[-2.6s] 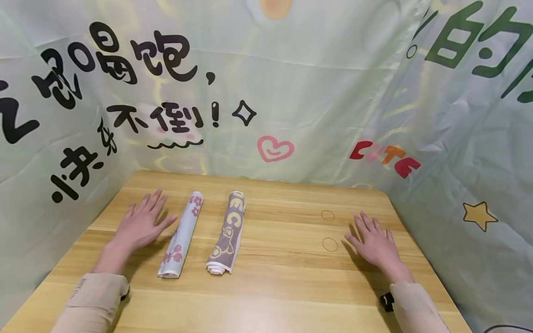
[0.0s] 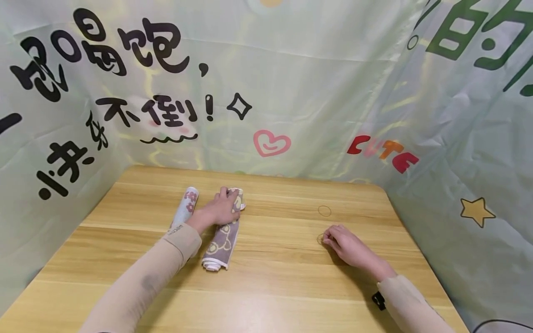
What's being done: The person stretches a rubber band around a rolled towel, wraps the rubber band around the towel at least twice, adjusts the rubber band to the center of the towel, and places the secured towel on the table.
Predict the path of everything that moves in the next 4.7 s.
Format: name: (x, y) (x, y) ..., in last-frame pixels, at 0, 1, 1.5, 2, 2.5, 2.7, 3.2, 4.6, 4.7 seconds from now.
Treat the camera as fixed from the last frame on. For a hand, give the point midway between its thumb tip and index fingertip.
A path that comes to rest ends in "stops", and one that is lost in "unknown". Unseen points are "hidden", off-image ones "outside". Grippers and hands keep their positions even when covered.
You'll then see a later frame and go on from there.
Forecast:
rolled purple patterned towel: (225, 230) (233, 223) (246, 218) (254, 214) (263, 210) (262, 211) (261, 209) (249, 222) (250, 222)
thin tan rubber band: (322, 240) (315, 212) (304, 196) (299, 194) (296, 198) (296, 199) (286, 195) (264, 201) (265, 201)
left hand: (243, 201) (262, 193) (274, 186) (284, 196) (291, 205) (290, 205) (287, 202) (261, 186) (263, 187)
right hand: (330, 243) (320, 206) (310, 187) (304, 184) (302, 188) (299, 189) (295, 193) (274, 213) (274, 212)

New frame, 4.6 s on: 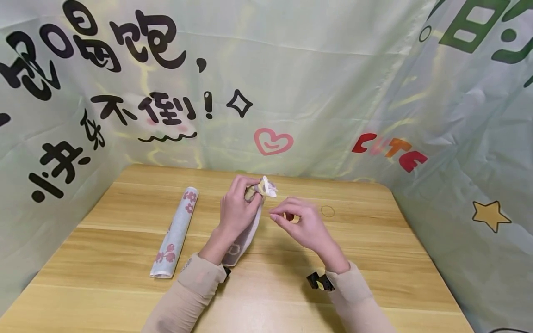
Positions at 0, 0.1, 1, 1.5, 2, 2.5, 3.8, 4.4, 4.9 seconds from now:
rolled purple patterned towel: (249, 227) (250, 226) (253, 225) (260, 232) (253, 226) (257, 226) (254, 220) (260, 219) (255, 224)
thin tan rubber band: (266, 203) (267, 203) (268, 210) (277, 205) (265, 217) (264, 201) (259, 188) (274, 196) (286, 203)
left hand: (263, 188) (264, 188) (264, 187) (280, 204) (268, 192) (261, 185) (252, 180) (274, 195) (289, 216)
right hand: (275, 216) (276, 216) (276, 232) (273, 221) (263, 246) (272, 215) (288, 194) (282, 198) (291, 193)

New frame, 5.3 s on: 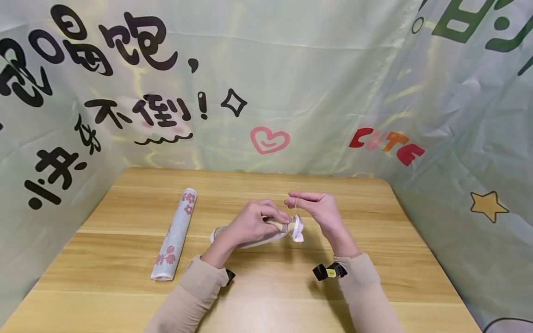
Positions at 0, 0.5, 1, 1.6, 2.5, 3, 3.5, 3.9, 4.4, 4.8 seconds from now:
rolled purple patterned towel: (261, 235) (257, 224) (253, 221) (254, 228) (261, 225) (263, 211) (256, 217) (255, 217) (259, 213) (261, 217)
thin tan rubber band: (295, 212) (275, 206) (263, 203) (269, 194) (262, 191) (277, 197) hidden hidden hidden (278, 200)
left hand: (290, 228) (276, 203) (263, 188) (270, 194) (258, 188) (274, 196) (280, 203) (278, 203) (274, 202) (274, 199)
right hand: (293, 198) (285, 211) (268, 234) (271, 213) (296, 187) (289, 191) (288, 194) (287, 197) (283, 202) (289, 196)

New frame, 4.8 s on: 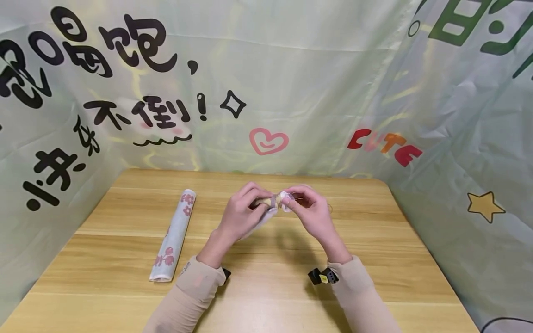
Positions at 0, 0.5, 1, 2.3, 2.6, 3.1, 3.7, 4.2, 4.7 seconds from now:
rolled purple patterned towel: (260, 217) (254, 237) (277, 253) (279, 248) (274, 248) (278, 245) (278, 245) (276, 245) (271, 248)
thin tan rubber band: (277, 201) (277, 203) (282, 210) (266, 210) (267, 210) (266, 206) (265, 206) (264, 208) (263, 212)
left hand: (273, 200) (278, 201) (287, 205) (272, 201) (272, 201) (270, 198) stops
right hand: (288, 197) (290, 196) (292, 198) (277, 208) (275, 210) (276, 209) (274, 207) (272, 207) (273, 216)

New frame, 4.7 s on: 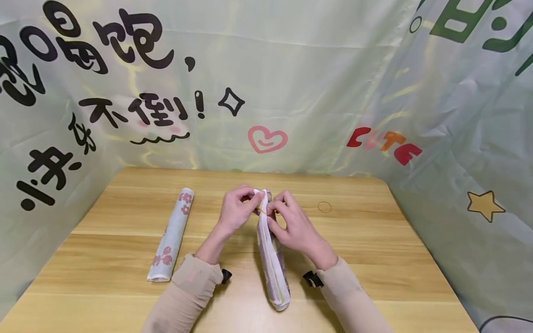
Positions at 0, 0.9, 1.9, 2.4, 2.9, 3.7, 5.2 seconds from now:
rolled purple patterned towel: (271, 248) (273, 243) (259, 244) (260, 245) (263, 243) (256, 245) (266, 238)

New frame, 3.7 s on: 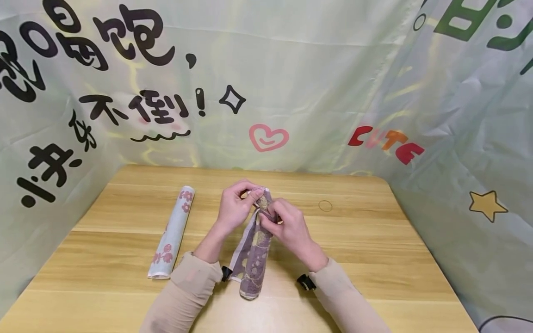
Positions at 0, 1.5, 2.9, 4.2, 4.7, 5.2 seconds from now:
rolled purple patterned towel: (257, 243) (267, 237) (265, 239) (261, 239) (270, 228) (276, 214)
left hand: (267, 191) (262, 191) (268, 193) (265, 193) (258, 184) (263, 191)
right hand: (270, 216) (267, 207) (270, 208) (270, 215) (274, 202) (267, 210)

